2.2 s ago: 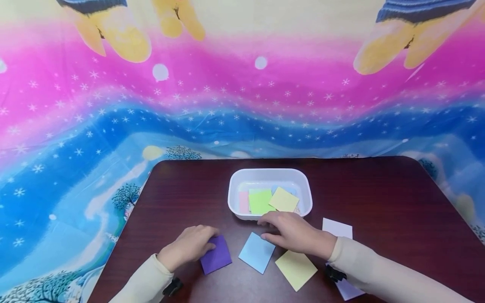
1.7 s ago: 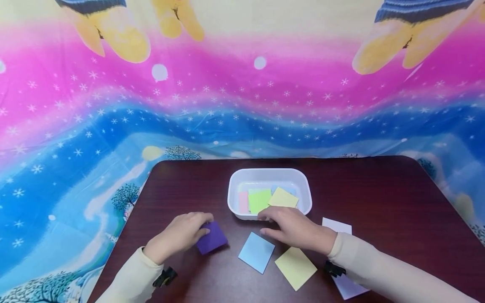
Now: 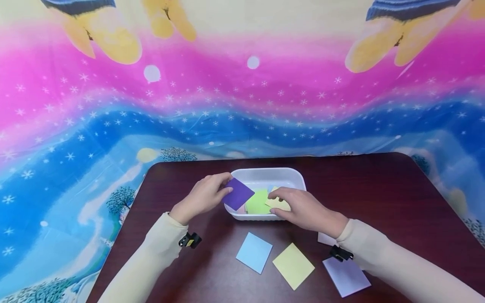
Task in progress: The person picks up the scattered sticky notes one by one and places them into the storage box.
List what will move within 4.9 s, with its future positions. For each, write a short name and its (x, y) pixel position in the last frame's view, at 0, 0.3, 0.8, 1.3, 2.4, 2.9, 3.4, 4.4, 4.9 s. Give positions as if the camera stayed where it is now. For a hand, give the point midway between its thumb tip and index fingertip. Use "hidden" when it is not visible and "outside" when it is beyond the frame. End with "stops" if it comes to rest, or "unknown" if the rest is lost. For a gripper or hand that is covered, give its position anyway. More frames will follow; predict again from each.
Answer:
dark purple sticky note pad: (237, 194) (244, 192) (260, 197) (262, 199) (257, 202) stops
left hand: (235, 187) (243, 186) (259, 190) (263, 192) (266, 193) (274, 201) (286, 211) (303, 237) (303, 246)
right hand: (272, 206) (275, 204) (280, 203) (280, 203) (282, 205) (294, 202) (310, 199) (334, 221) (335, 228)

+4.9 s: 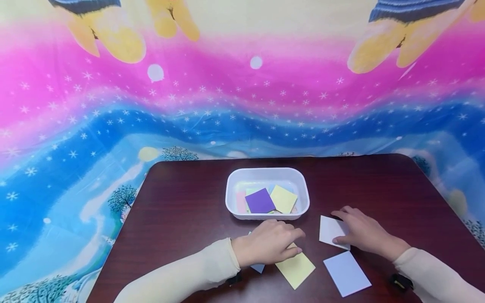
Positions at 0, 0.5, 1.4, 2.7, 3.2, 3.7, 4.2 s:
pinkish white sticky note pad: (335, 232) (335, 232) (335, 230) (335, 211) (328, 208) (317, 202) (305, 196)
left hand: (304, 245) (302, 243) (301, 240) (299, 232) (291, 224) (284, 218) (275, 210)
right hand: (336, 229) (335, 230) (335, 221) (336, 206) (331, 200) (319, 196) (307, 188)

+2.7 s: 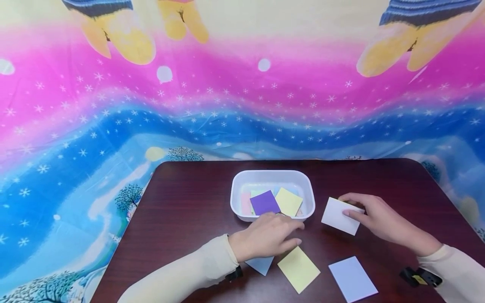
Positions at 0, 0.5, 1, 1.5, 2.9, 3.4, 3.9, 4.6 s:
pinkish white sticky note pad: (342, 215) (335, 212) (324, 206) (312, 199) (284, 200) stops
left hand: (304, 235) (297, 227) (289, 220) (281, 212) (262, 201) (261, 202) (264, 206) (269, 218)
right hand: (343, 210) (338, 204) (326, 200) (313, 191) (286, 193) (283, 193) (286, 195) (292, 206)

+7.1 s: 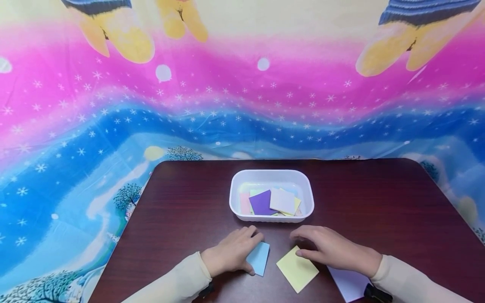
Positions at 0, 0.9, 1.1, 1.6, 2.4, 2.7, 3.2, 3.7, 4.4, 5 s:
light blue sticky note pad: (257, 257) (251, 256) (249, 251) (248, 237) (247, 214) (247, 207) (251, 198) (254, 196) stops
left hand: (260, 260) (259, 245) (258, 241) (256, 227) (250, 204) (249, 196) (250, 187) (253, 184) (260, 185) (261, 183)
right hand: (296, 248) (296, 242) (295, 240) (295, 233) (292, 222) (291, 217) (291, 212) stops

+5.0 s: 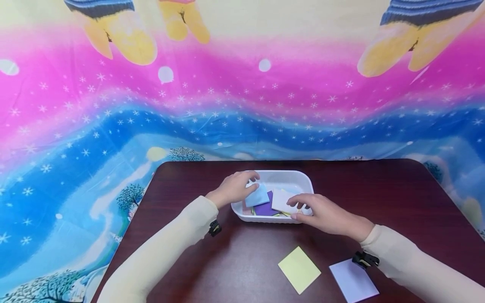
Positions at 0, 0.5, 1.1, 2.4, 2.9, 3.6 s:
left hand: (262, 183) (263, 191) (262, 202) (291, 237) (294, 245) (291, 245)
right hand: (292, 211) (293, 212) (297, 221) (329, 253) (342, 273) (352, 276)

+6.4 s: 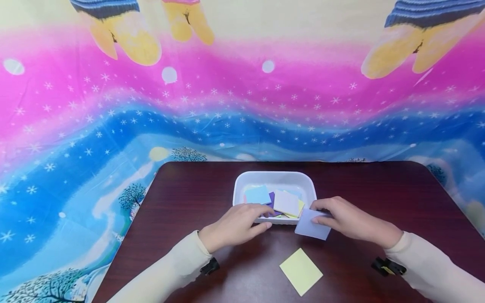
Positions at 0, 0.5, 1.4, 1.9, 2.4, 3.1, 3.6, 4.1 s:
lavender sticky note pad: (314, 224) (308, 210) (290, 195) (281, 197) (282, 198) (293, 197) stops
left hand: (276, 220) (271, 214) (263, 203) (260, 201) (259, 202) (260, 203) (262, 206) (265, 210)
right hand: (313, 221) (310, 207) (291, 190) (282, 194) (281, 189) (281, 186) (282, 190) (288, 198)

